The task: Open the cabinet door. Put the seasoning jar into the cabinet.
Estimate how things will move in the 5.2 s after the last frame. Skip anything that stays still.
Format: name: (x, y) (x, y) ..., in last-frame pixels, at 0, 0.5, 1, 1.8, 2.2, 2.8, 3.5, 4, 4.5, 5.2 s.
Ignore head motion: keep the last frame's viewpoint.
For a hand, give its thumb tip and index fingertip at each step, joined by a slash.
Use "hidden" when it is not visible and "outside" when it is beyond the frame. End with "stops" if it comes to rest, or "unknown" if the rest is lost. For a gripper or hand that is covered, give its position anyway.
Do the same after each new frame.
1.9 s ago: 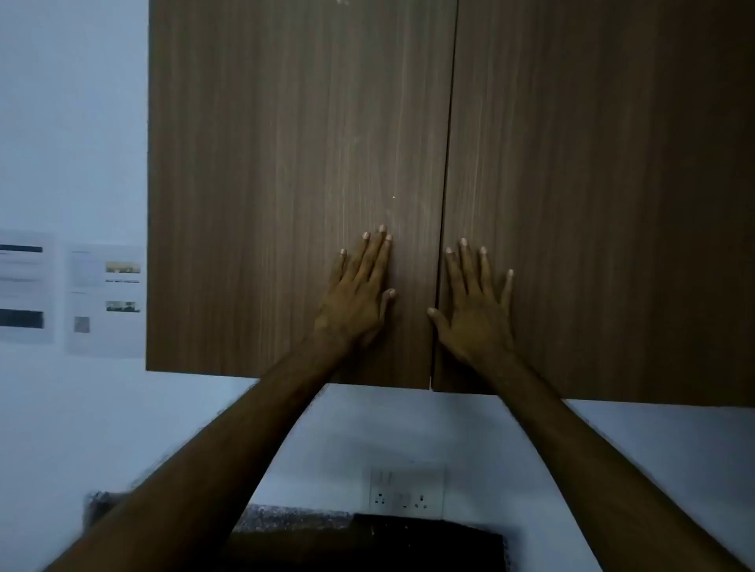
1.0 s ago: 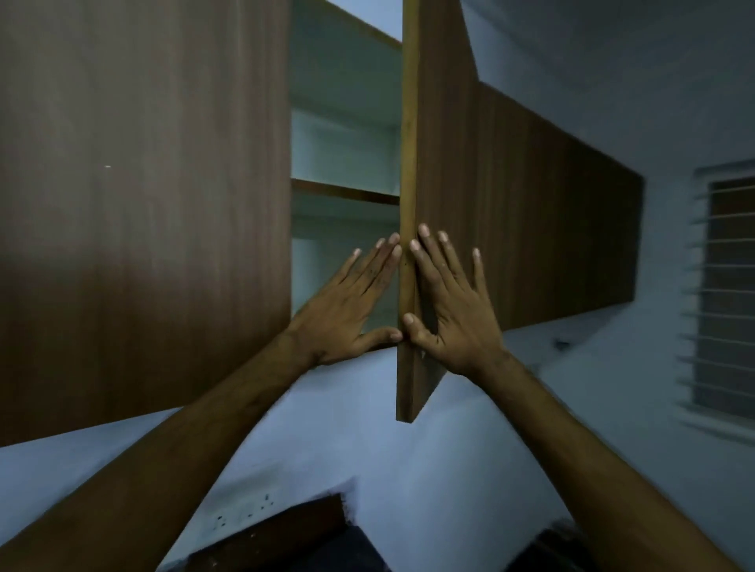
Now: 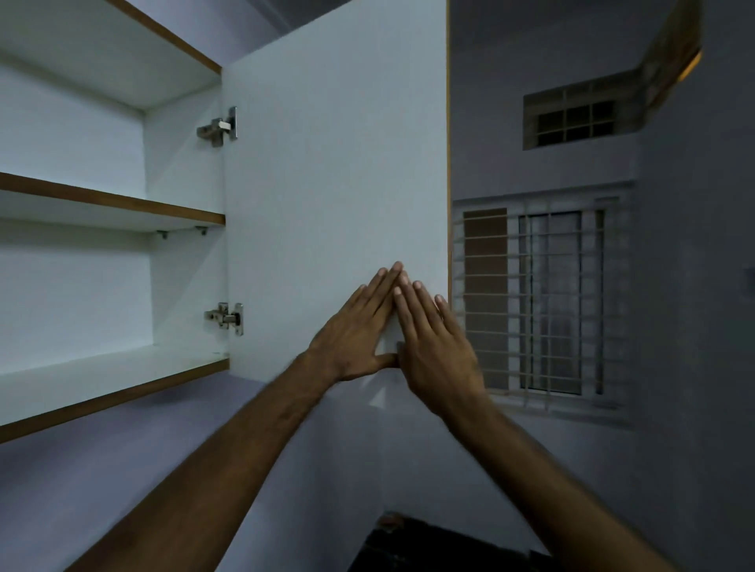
wooden cabinet door: (340, 195) (352, 219) (245, 210) (245, 210) (245, 210) (245, 210) (245, 210) hidden hidden hidden
left hand: (414, 356)/(400, 275) (404, 358)/(395, 294) (372, 357)/(382, 293) outside outside outside unknown
right hand: (396, 343)/(406, 290) (395, 341)/(417, 296) (392, 341)/(415, 296) outside outside outside unknown

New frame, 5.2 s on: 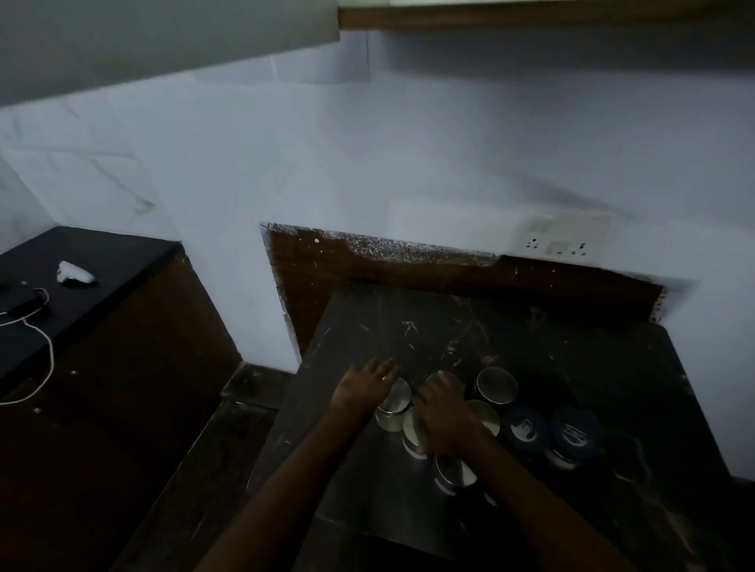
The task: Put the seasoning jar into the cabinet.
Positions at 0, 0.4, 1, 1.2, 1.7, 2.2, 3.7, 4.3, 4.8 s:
steel-lidded jar of green spice: (393, 406) (394, 410) (425, 143) outside outside outside outside stops
steel-lidded black pepper jar: (415, 434) (417, 432) (502, 140) outside outside outside outside stops
steel-lidded red chilli powder jar: (446, 384) (446, 384) (446, 384) (446, 384) (446, 384) (446, 384) (446, 384) (448, 403) (465, 329)
steel-lidded cinnamon jar: (495, 387) (495, 387) (495, 387) (495, 387) (495, 387) (495, 387) (495, 387) (490, 396) (508, 329)
left hand: (371, 397)/(396, 362) (391, 416)/(406, 380) (459, 125)/(442, 66) outside outside outside outside (439, 394)/(463, 374) (473, 334)/(479, 294)
right hand: (413, 443)/(416, 395) (415, 441)/(417, 396) (499, 149)/(493, 84) outside outside outside outside (512, 411)/(473, 372) (510, 338)/(499, 300)

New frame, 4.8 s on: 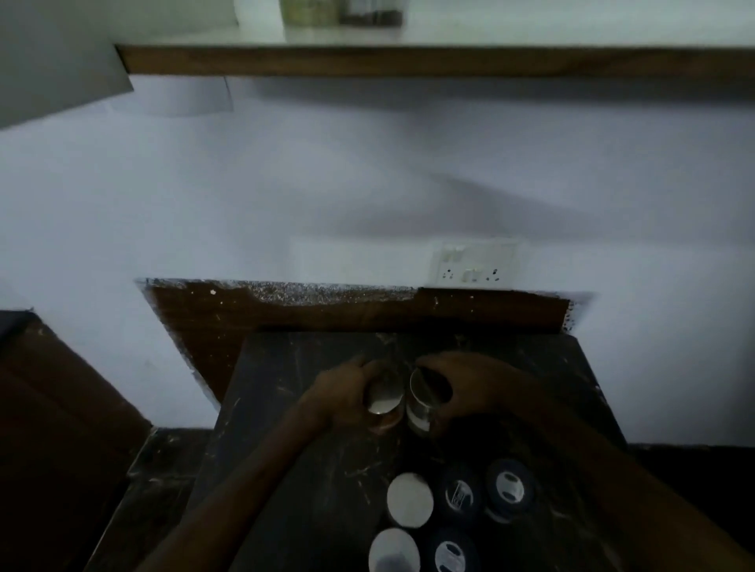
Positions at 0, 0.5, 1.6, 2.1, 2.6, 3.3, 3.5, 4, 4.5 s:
steel-lidded red chilli powder jar: (385, 399) outside outside outside stops
steel-lidded cinnamon jar: (427, 401) outside outside stops
steel-lidded cloves jar: (394, 552) (394, 552) (394, 552) (394, 552) (394, 552) (394, 552) (387, 553) (442, 247) outside
left hand: (389, 417)/(392, 363) outside outside outside (424, 58)/outside outside/(382, 507) outside/(385, 512) (497, 202)/(460, 154) outside
right hand: (429, 419)/(415, 366) outside outside outside (413, 55)/(437, 18) (409, 544)/(384, 496) (412, 533)/(387, 483) (439, 283)/(483, 142) outside

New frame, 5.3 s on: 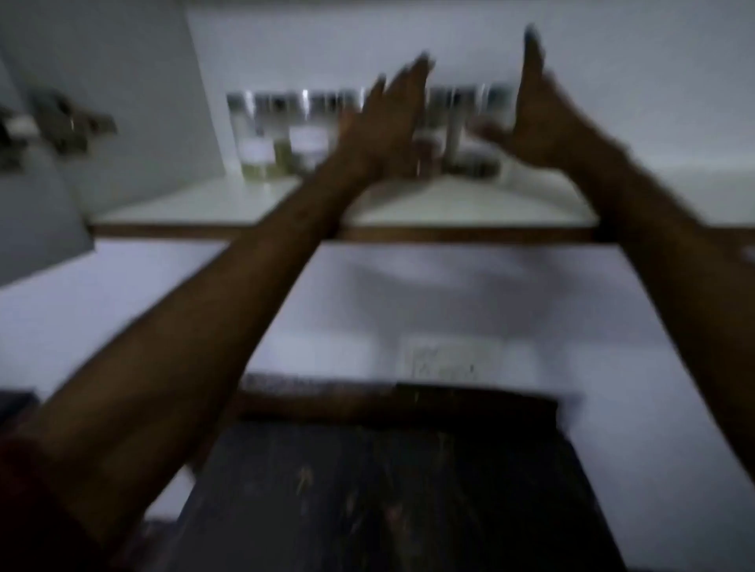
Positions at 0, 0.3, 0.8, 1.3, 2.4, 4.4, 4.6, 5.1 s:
steel-lidded jar of brown spice: outside outside outside outside (549, 124) hidden hidden hidden
left hand: (435, 152)/(419, 75) (367, 281)/(375, 232) outside/(309, 571) outside/(339, 489) (493, 129)/(492, 55) (351, 385)/(347, 329) outside/(384, 544) outside
right hand: (455, 125)/(521, 58) (361, 329)/(375, 281) outside outside/(322, 525) (534, 124)/(550, 79) (410, 392)/(415, 330) outside outside/(392, 566)

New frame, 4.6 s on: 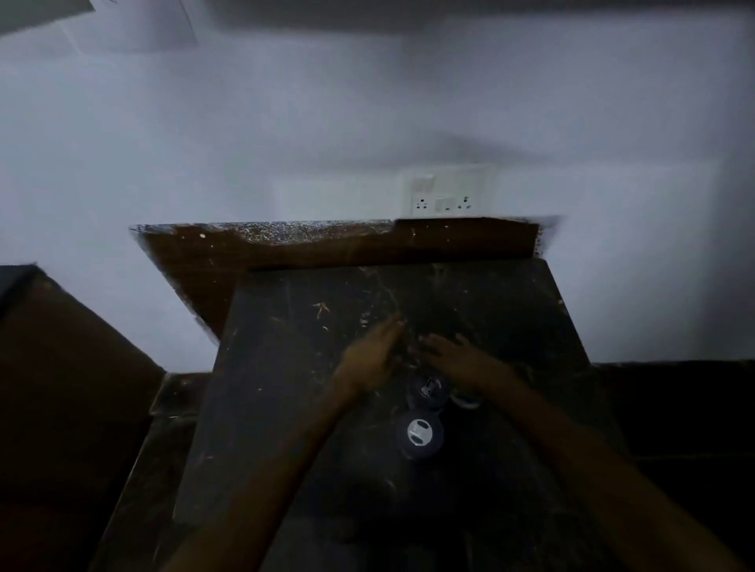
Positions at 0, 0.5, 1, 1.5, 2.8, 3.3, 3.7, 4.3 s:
blue-lidded jar of tan powder: (429, 390) (421, 374) (557, 72) outside outside stops
blue-lidded jar of dark spice: (420, 434) (420, 434) (420, 434) (420, 434) (420, 434) (420, 434) (415, 442) (466, 264)
left hand: (401, 353)/(405, 318) (392, 385)/(398, 347) (544, 118)/outside outside outside (438, 235)/(462, 187) (386, 412)/(400, 375) (458, 311)/(437, 195)
right hand: (447, 370)/(416, 340) (428, 387)/(409, 340) (565, 35)/outside outside outside (440, 251)/(444, 196) (421, 475)/(399, 414) (445, 279)/(450, 220)

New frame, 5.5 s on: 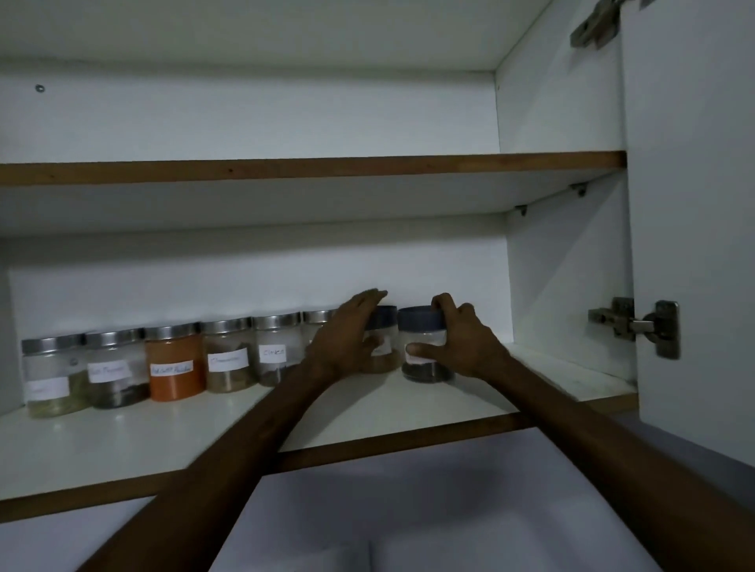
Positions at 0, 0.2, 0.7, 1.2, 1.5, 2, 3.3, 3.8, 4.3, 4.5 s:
blue-lidded masala jar: outside outside outside outside outside outside (432, 369) (463, 341) (466, 328) (468, 328)
left hand: (386, 339)/(382, 288) (380, 347)/(381, 302) (381, 353)/(381, 306) (345, 482)/(342, 404) outside outside (419, 363)/(414, 311) (400, 330)/(391, 287) (431, 336)/(421, 308) (431, 336)/(422, 306)
right hand: (407, 352)/(429, 311) (428, 346)/(434, 309) (419, 354)/(430, 304) (322, 501)/(344, 408) outside outside (454, 356)/(445, 299) (455, 354)/(462, 310) (463, 340)/(465, 303) (465, 333)/(466, 295)

